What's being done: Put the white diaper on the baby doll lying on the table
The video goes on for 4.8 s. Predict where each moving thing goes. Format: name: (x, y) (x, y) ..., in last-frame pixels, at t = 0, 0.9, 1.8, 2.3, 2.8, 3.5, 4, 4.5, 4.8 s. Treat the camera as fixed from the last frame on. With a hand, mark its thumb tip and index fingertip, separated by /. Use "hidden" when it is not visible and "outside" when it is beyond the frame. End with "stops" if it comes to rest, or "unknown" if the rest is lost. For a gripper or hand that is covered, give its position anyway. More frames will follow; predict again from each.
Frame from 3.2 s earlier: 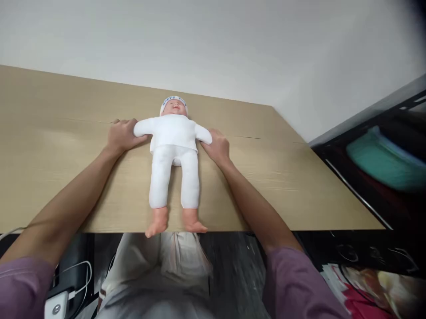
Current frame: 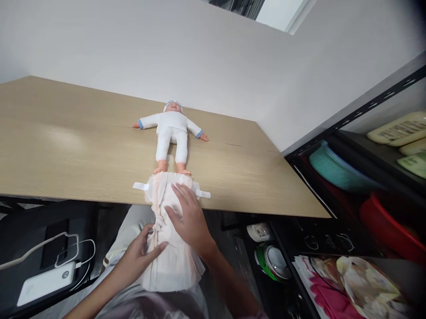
baby doll in white outfit: (172, 129) (172, 129) (174, 117) (169, 116) (172, 127) stops
white diaper: (171, 230) (168, 207) (172, 167) (172, 161) (173, 154) (171, 156) (176, 136) (175, 136) (174, 140)
left hand: (165, 243)/(162, 227) (170, 169)/(182, 172) (188, 130)/(191, 123) (184, 137)/(188, 129) (165, 157)/(171, 151) (158, 163)/(163, 158) (168, 127)/(165, 130) (172, 120)/(168, 128) (164, 121)/(161, 119)
right hand: (169, 206)/(171, 187) (156, 199)/(159, 181) (159, 147)/(162, 141) unknown

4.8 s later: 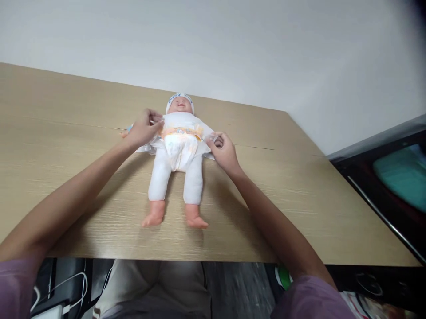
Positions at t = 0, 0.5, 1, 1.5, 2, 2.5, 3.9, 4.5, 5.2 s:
white diaper: (181, 147) (178, 150) (178, 149) (176, 149) (172, 151) (173, 151) (172, 150) (173, 151) (179, 153)
left hand: (165, 121)/(162, 118) (205, 151)/(200, 142) (200, 155)/(204, 128) (164, 135)/(166, 126) (146, 147)/(140, 149) (169, 128)/(165, 137) (158, 124)/(162, 131) (160, 133)/(156, 126) (176, 176)/(169, 168)
right hand: (205, 140)/(209, 139) (207, 155)/(216, 157) (199, 135)/(203, 144) (200, 147)/(189, 138) (154, 138)/(155, 128) (165, 136)/(160, 116) (166, 129)/(162, 122) (170, 130)/(167, 118) (189, 184)/(190, 185)

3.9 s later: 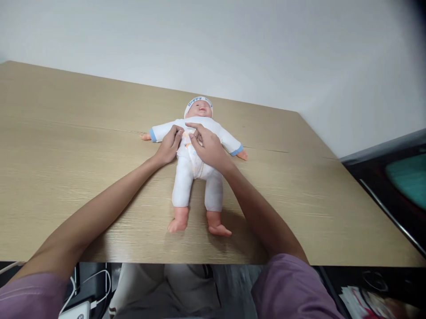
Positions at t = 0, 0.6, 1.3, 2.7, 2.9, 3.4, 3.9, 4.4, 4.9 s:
baby doll in white outfit: (197, 140) (197, 140) (197, 140) (197, 140) (197, 140) (197, 140) (197, 140) (198, 140) (237, 210)
white diaper: (195, 155) (195, 156) (203, 158) (200, 159) (200, 161) (201, 162) (202, 160) (195, 158) (254, 233)
left hand: (184, 130)/(183, 136) (184, 138)/(178, 131) (202, 182)/(195, 175) (197, 172)/(177, 163) (198, 174)/(179, 162) (204, 170)/(194, 169) (196, 171)/(191, 166) (180, 139)/(171, 126) (197, 212)/(175, 192)
right hand: (191, 135)/(185, 127) (193, 135)/(190, 123) (215, 190)/(216, 191) (208, 177)/(222, 165) (211, 176)/(223, 169) (209, 176)/(209, 173) (215, 175)/(215, 172) (223, 142)/(227, 138) (260, 175)/(252, 164)

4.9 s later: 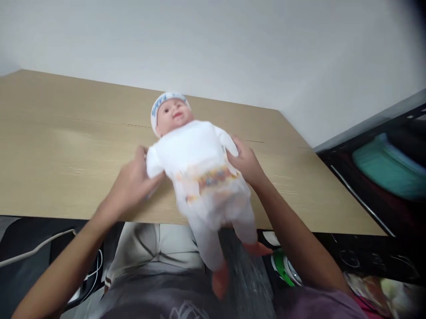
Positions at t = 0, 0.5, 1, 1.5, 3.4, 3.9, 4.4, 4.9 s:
baby doll in white outfit: (198, 173) (173, 302) (171, 297) (172, 300) (172, 283) (174, 310) outside (168, 316)
white diaper: (214, 193) (201, 317) (196, 297) (201, 299) outside outside (205, 317) (173, 283)
left hand: (167, 174)/(151, 161) outside/(128, 314) (150, 314)/(143, 281) (191, 302)/(194, 291) (240, 299)/(219, 288) (231, 313)/(218, 281) outside outside
right hand: (218, 147)/(216, 141) (194, 258)/(183, 241) (195, 265)/(191, 258) (197, 256)/(194, 251) outside (223, 316)/(217, 305) unknown

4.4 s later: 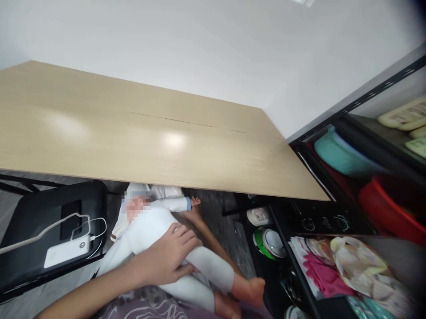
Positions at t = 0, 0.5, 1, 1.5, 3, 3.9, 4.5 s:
baby doll in white outfit: (163, 241) (165, 242) (156, 247) (182, 192) (180, 119) (178, 113) (178, 113)
white diaper: (192, 236) (170, 213) (170, 213) (170, 213) (170, 213) (170, 213) (174, 211)
left hand: (200, 270)/(202, 249) (204, 282)/(203, 256) (124, 262)/(118, 244) (151, 186)/(147, 172) (160, 112)/(152, 106) (153, 142)/(149, 127) (175, 201)/(171, 209)

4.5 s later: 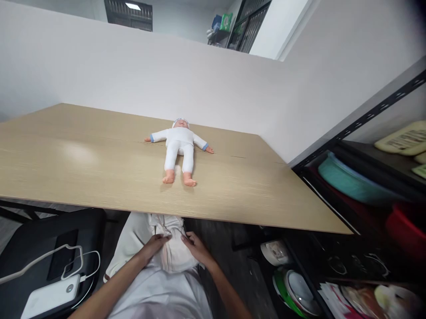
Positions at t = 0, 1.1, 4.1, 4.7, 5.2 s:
white diaper: (174, 245) (170, 238) (179, 165) stops
right hand: (180, 235)/(184, 240) (179, 226)/(179, 211) unknown

